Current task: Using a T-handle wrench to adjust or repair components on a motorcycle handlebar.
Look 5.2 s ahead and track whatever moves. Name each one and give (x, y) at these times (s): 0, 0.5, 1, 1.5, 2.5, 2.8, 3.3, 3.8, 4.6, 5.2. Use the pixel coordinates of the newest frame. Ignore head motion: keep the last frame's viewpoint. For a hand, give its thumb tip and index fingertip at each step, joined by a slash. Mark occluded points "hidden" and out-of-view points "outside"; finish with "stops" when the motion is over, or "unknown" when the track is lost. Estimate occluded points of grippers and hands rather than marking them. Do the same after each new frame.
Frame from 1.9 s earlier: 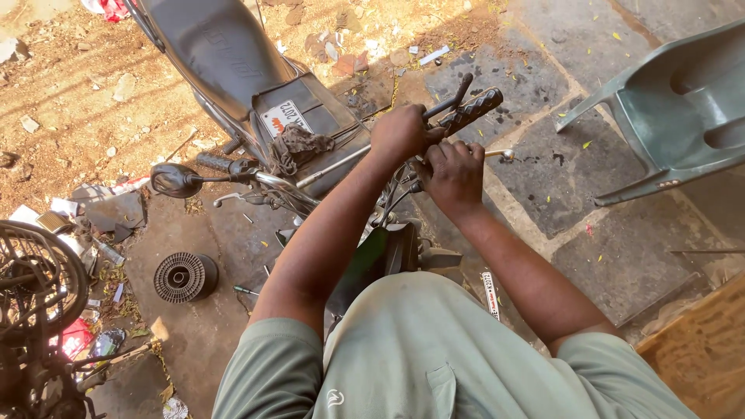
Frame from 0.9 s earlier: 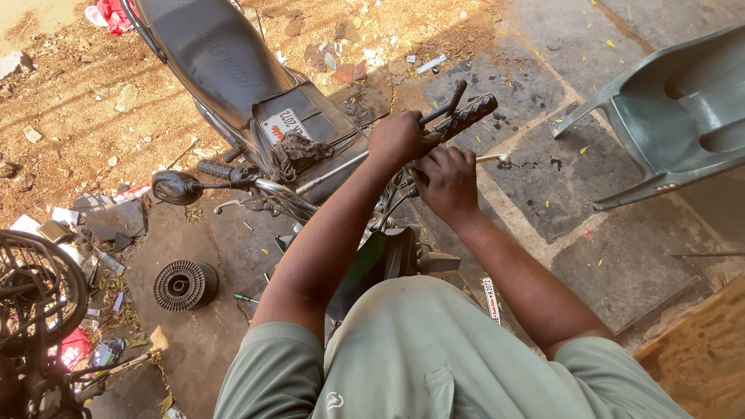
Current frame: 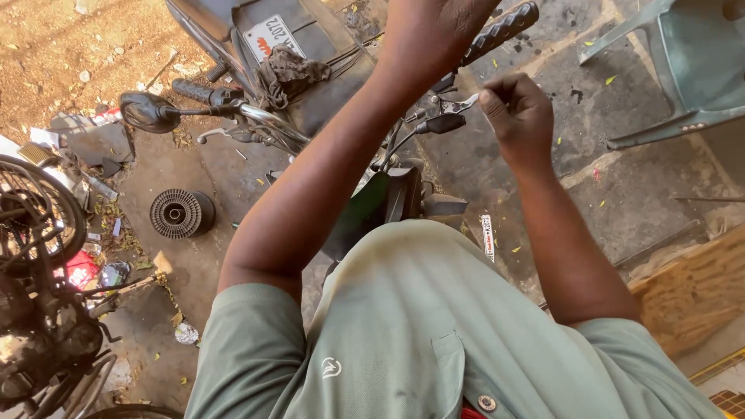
T-handle socket wrench with black grip: (447, 53) (492, 46) (475, 92) (493, 104) (491, 68) (487, 70) (512, 85) (512, 75) (472, 82) (461, 75)
right hand: (480, 93)/(486, 91) (466, 89)/(472, 75) (463, 101)/(477, 94) (466, 115)/(470, 98) (465, 87)/(466, 90) (462, 87)/(459, 72) (458, 95)/(465, 44) (488, 85)/(478, 70) (453, 103)/(453, 65) (450, 102)/(454, 82)

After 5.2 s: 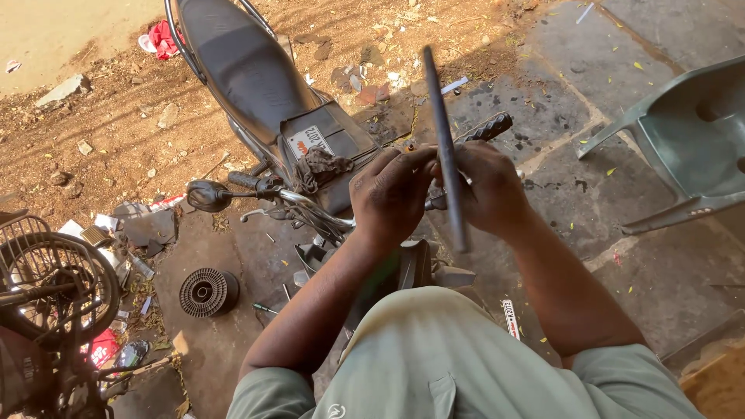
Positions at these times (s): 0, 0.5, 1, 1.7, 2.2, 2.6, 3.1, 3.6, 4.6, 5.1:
T-handle socket wrench with black grip: (442, 155) (433, 159) (430, 144) (452, 164) (471, 137) (465, 142) (470, 144) (482, 153) (479, 135) (465, 135)
left hand: (435, 161)/(432, 148) (435, 166)/(431, 137) (445, 162)/(438, 139) (440, 173)/(430, 143) (454, 181)/(443, 148) (442, 171)/(444, 143) (460, 173)/(449, 147) (453, 164)/(449, 144) (469, 162)/(465, 132) (459, 163)/(446, 141)
right hand: (437, 175)/(440, 160) (435, 166)/(437, 156) (427, 158)/(429, 150) (428, 164)/(443, 156) (439, 155)/(431, 130) (440, 155)/(454, 149) (444, 153)/(441, 118) (453, 142)/(457, 130) (472, 136)/(470, 144) (451, 152)/(451, 150)

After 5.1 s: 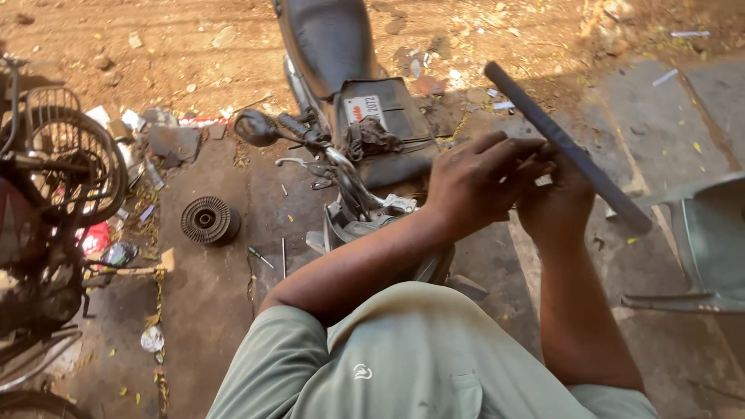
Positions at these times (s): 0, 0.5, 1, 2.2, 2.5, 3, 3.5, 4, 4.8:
T-handle socket wrench with black grip: (559, 145) (544, 140) (534, 163) (509, 166) (458, 166) (387, 180) (406, 197) (303, 180) (384, 233)
left hand: (549, 171)/(543, 144) (526, 167)/(527, 145) (517, 179)/(507, 167) (512, 187)/(523, 166) (454, 167)/(467, 149) (372, 147)/(386, 176) (404, 169)/(417, 195) (316, 161)/(324, 191) (397, 231)/(393, 231)
right hand: (530, 159)/(531, 157) (529, 169)/(539, 144) (508, 133)/(527, 140) (503, 146)/(526, 104) (463, 151)/(478, 124) (451, 193)/(452, 179) (437, 204)/(437, 192) (518, 232)/(517, 223) (502, 211)/(499, 205)

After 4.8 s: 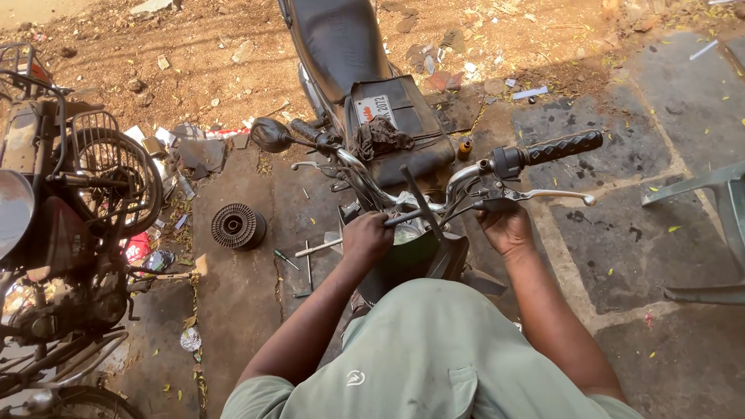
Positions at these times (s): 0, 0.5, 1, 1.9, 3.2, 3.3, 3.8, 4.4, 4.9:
T-handle socket wrench with black grip: (378, 226) (375, 227) (375, 227) (374, 227) (373, 228) (374, 227) (374, 228) (454, 233) (545, 283)
left hand: (390, 223)/(387, 224) (391, 223)/(389, 223) (391, 225)/(389, 223) (392, 224)/(387, 225) (391, 225)/(388, 227) (391, 225)/(387, 227) (391, 225)/(387, 227) (462, 238)/(455, 235) (537, 274)/(550, 261)
right hand: (499, 199)/(495, 193) (495, 202)/(493, 197) (494, 199)/(495, 191) (489, 200)/(489, 193) (511, 188)/(495, 187) (510, 188)/(494, 187) (506, 188)/(495, 185) (538, 225)/(512, 218) (577, 285)/(571, 286)

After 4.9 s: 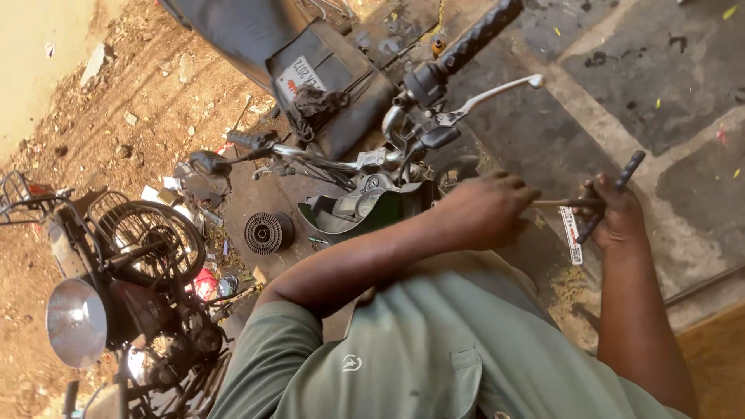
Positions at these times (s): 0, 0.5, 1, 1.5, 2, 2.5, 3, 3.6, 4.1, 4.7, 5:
T-handle socket wrench with black grip: (547, 204) (518, 169) (482, 168) (470, 168) (461, 162) (449, 158) hidden hidden (457, 162) hidden hidden
chrome motorcycle handlebar with black grips: (372, 158) (373, 167) (360, 171) (360, 172) (363, 172) (361, 170) (362, 176) (362, 179) (361, 178) (360, 173) (360, 171)
left hand: (519, 216)/(529, 195) (449, 79)/(430, 52) (464, 74)/(439, 79) (472, 78)/(447, 79) (475, 79)/(450, 78) (474, 76)/(447, 75) (465, 77)/(438, 79) (459, 78)/(431, 84) (456, 75)/(427, 83) (457, 67)/(429, 76) (455, 66)/(429, 77)
right hand: (593, 178)/(588, 181) (566, 167)/(567, 179) (523, 147)/(526, 157) (518, 138)/(510, 150) (523, 125)/(500, 136) (465, 127)/(474, 122) (454, 126)/(446, 129) (433, 128)/(431, 129) (429, 135)/(424, 131) (412, 122)/(406, 102) (429, 89)/(418, 90)

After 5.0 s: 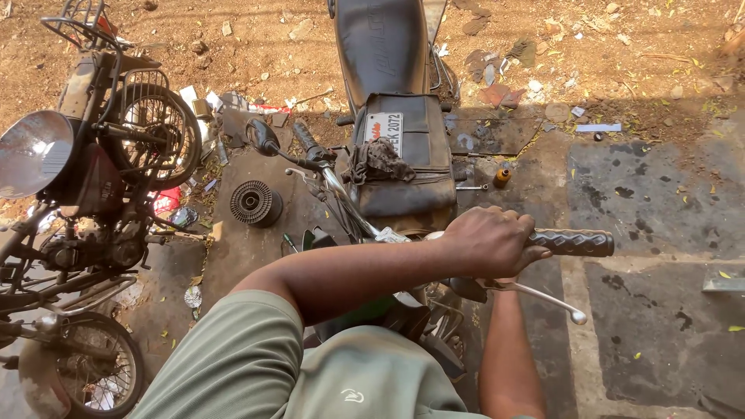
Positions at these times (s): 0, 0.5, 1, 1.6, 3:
T-handle socket wrench with black grip: hidden hidden hidden (509, 313) outside
chrome motorcycle handlebar with black grips: (391, 237) (390, 237) (390, 238) (383, 247) (366, 212)
left hand: (547, 256)/(515, 236) (547, 256)/(513, 237) (548, 255)/(514, 236) (536, 313)/(549, 224) (523, 209)/(526, 181)
right hand: (504, 229)/(494, 219) (527, 236)/(501, 221) (506, 233)/(494, 219) (525, 279)/(515, 289) outside

